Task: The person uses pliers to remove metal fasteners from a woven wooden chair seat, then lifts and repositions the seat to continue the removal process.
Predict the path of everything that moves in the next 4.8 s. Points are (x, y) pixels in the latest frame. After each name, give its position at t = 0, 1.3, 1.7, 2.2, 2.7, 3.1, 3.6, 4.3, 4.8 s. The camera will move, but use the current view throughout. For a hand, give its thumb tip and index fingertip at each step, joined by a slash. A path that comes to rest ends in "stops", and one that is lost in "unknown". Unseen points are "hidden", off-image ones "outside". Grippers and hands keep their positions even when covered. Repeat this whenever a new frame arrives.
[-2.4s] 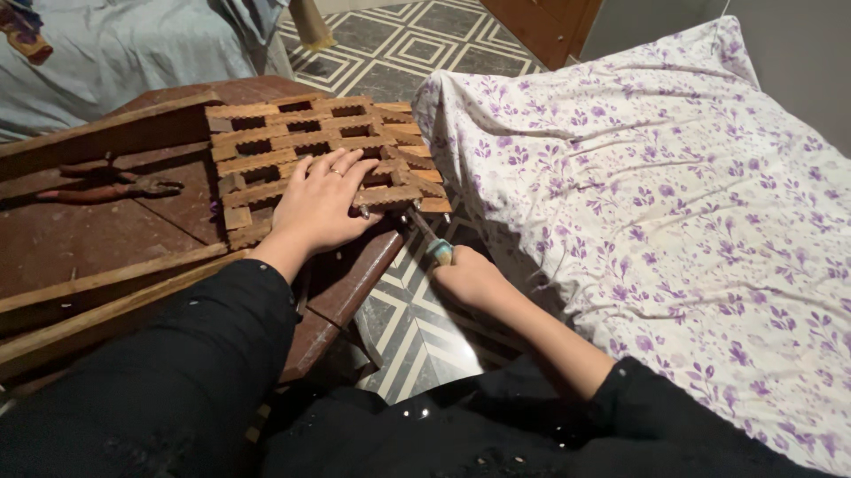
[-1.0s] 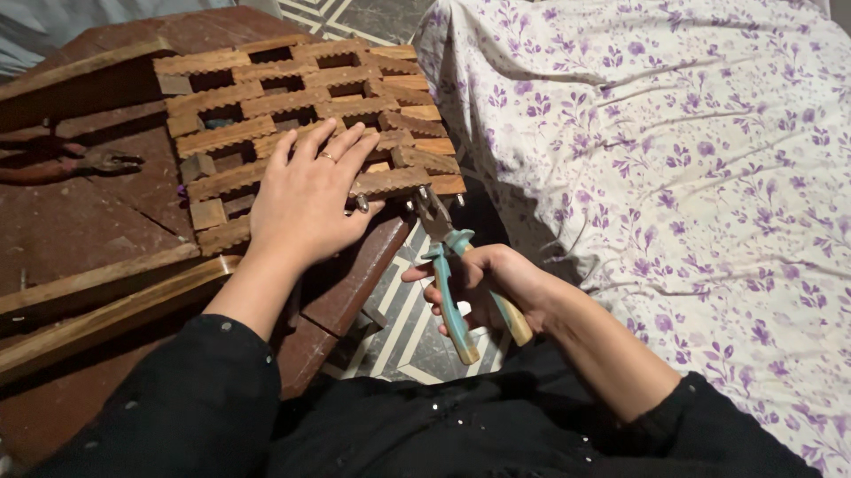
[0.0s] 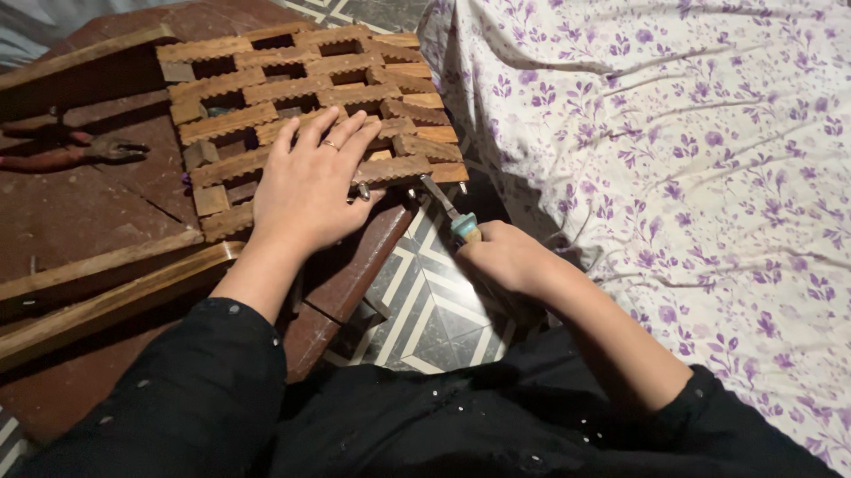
blue and yellow handled pliers: (464, 227) (460, 245) (461, 224) (485, 247) (483, 240) (483, 238) (482, 219) (486, 232) (481, 230)
right hand: (467, 251)/(476, 260) (472, 258)/(437, 261) (462, 252)/(470, 259) (502, 264)/(445, 257) (495, 249)/(441, 246) (494, 250)/(437, 246) (480, 242)/(497, 240) (497, 247)/(452, 243) (490, 240)/(440, 240)

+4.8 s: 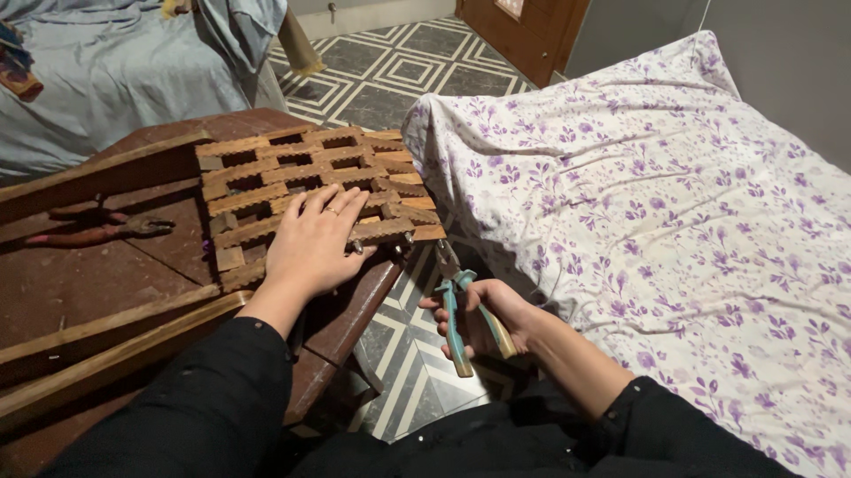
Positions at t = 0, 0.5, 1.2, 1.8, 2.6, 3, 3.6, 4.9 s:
blue and yellow handled pliers: (461, 296) (460, 280) (459, 279) (425, 305) (423, 305) (426, 300) (434, 298) (549, 267)
left hand: (373, 253)/(360, 191) (368, 251)/(356, 190) (368, 250)/(356, 189) (369, 238)/(355, 183) (377, 240)/(355, 185) (371, 243)/(357, 185) (375, 246)/(358, 190) (388, 238)/(358, 185)
right hand: (470, 305)/(424, 306) (456, 307)/(452, 315) (459, 302)/(471, 298) (440, 315)/(388, 320) (426, 318)/(403, 321) (426, 313)/(401, 314) (430, 313)/(414, 321) (535, 248)/(534, 261)

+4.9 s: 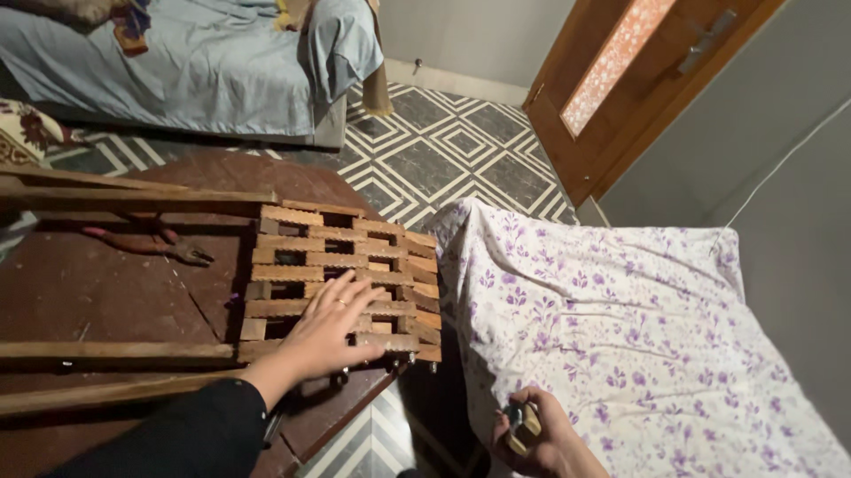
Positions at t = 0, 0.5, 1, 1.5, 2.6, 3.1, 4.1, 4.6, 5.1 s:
wooden folding chair with woven slat seat: (339, 285) (321, 307) (304, 330) (276, 329) (242, 270) (236, 233) (89, 99) (105, 46) (321, 129)
blue and yellow handled pliers: (519, 421) (554, 405) (550, 391) hidden hidden hidden hidden hidden hidden
left hand: (385, 353)/(376, 287) (288, 352)/(209, 341) (256, 364)/(190, 359) (205, 331)/(176, 341) (173, 216)/(183, 228) (148, 154)/(153, 170) outside (84, 153)/(84, 167) (209, 122)/(207, 136)
right hand: (513, 396)/(507, 408) (535, 380)/(538, 388) (549, 387)/(553, 383) (429, 313)/(422, 326) (379, 318)/(370, 317) (368, 260)/(355, 296) (209, 28)/(226, 53) outside/(233, 4) (416, 92)/(426, 119)

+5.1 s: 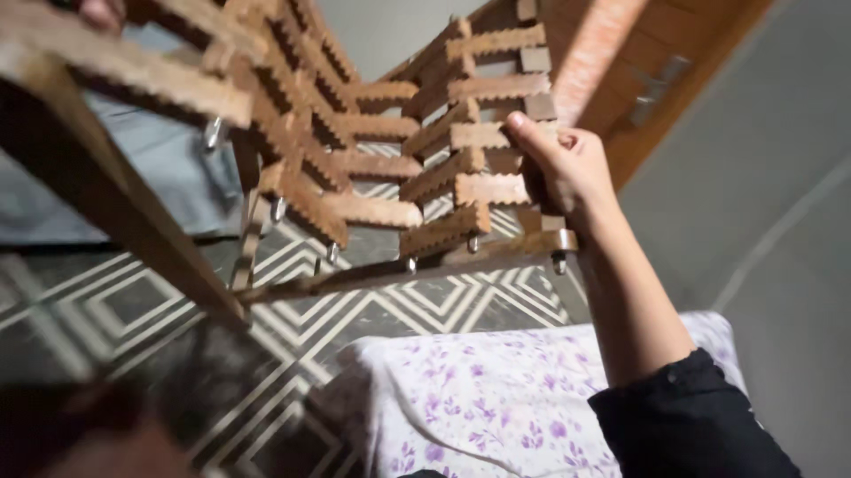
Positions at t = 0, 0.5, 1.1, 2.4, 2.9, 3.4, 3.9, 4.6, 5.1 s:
wooden folding chair with woven slat seat: (366, 153) (422, 186) (461, 191) (464, 191) (459, 199) (447, 203) (441, 193) (459, 201) (468, 205)
left hand: (184, 125)/(178, 144) (320, 126)/(314, 138) (413, 165)/(410, 172) (423, 171)/(417, 180) (410, 170)/(403, 174) (406, 177)/(404, 184) (396, 171)/(394, 176) (420, 163)/(414, 176) (440, 166)/(432, 178)
right hand: (519, 117)/(525, 155) (514, 176)/(515, 195) (520, 190)/(526, 204) (511, 190)/(509, 202) (516, 222)/(519, 237) (501, 223)/(500, 237) (506, 225)/(501, 231) (514, 245)/(506, 252) (509, 241)/(523, 258)

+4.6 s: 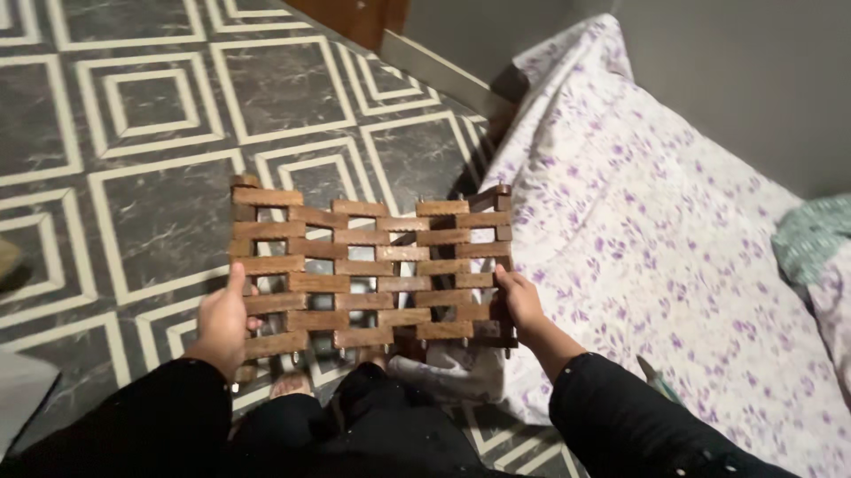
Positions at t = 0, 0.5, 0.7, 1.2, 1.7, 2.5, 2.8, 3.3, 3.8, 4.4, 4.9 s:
wooden folding chair with woven slat seat: (372, 270) (386, 260) (383, 260) (383, 257) (381, 252) (377, 247) (372, 249) (373, 240) (372, 251) (352, 250) (350, 250)
blue and yellow handled pliers: (660, 385) (660, 385) (660, 385) (660, 385) (660, 385) (660, 385) (660, 385) (660, 385) (660, 385) (660, 385) (682, 304)
left hand: (236, 265)/(254, 294) (264, 221)/(272, 249) (269, 222)/(276, 252) (272, 222)/(275, 256) (271, 209)/(271, 241) (273, 203)/(270, 232) (279, 202)/(280, 232) (275, 199)/(277, 229) (264, 213)/(271, 241) (230, 225)/(237, 252) (251, 210)/(248, 237)
right hand: (499, 269)/(496, 285) (498, 282)/(524, 279) (486, 280)/(510, 249) (486, 282)/(498, 251) (490, 283)/(505, 253) (487, 278)/(503, 246) (480, 278)/(491, 245) (494, 266)/(507, 233) (506, 287)/(528, 252) (633, 392)/(670, 389) (691, 391)/(712, 404)

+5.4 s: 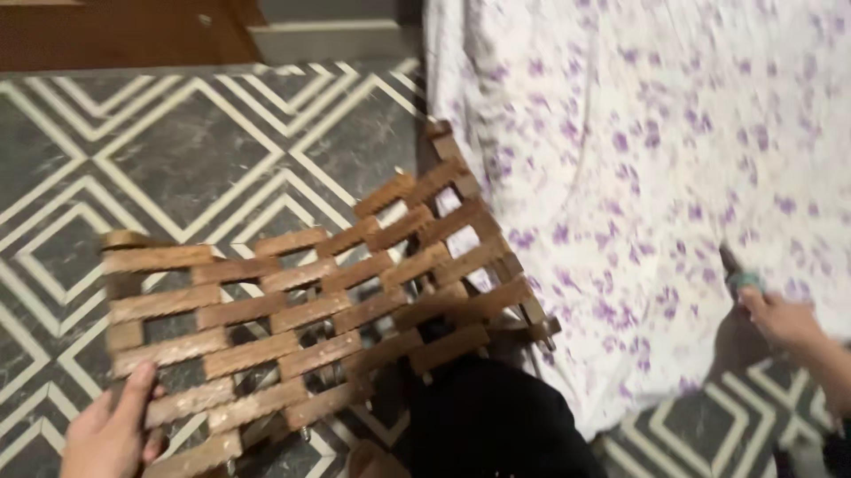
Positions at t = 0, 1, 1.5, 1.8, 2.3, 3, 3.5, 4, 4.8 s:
wooden folding chair with woven slat seat: (316, 316) (245, 316) (176, 356) (163, 321) (225, 283) (260, 271) (284, 286) (274, 291) (297, 273)
blue and yellow handled pliers: (742, 281) (414, 443) (509, 383) (530, 426) (545, 336) (549, 293) (566, 228) (432, 170) (506, 181)
left hand: (148, 371)/(162, 396) (108, 345)/(137, 365) outside outside outside/(25, 343) (84, 325)/(129, 350) (164, 333)/(192, 352) (165, 340)/(192, 356) (187, 334)/(207, 347)
right hand: (785, 339)/(789, 365) (447, 425)/(448, 475) (546, 371)/(515, 387) (575, 408)/(558, 453) (566, 331)/(542, 345) (567, 301)/(553, 313) (535, 262)/(555, 263) (433, 211)/(444, 190) (487, 199)/(504, 201)

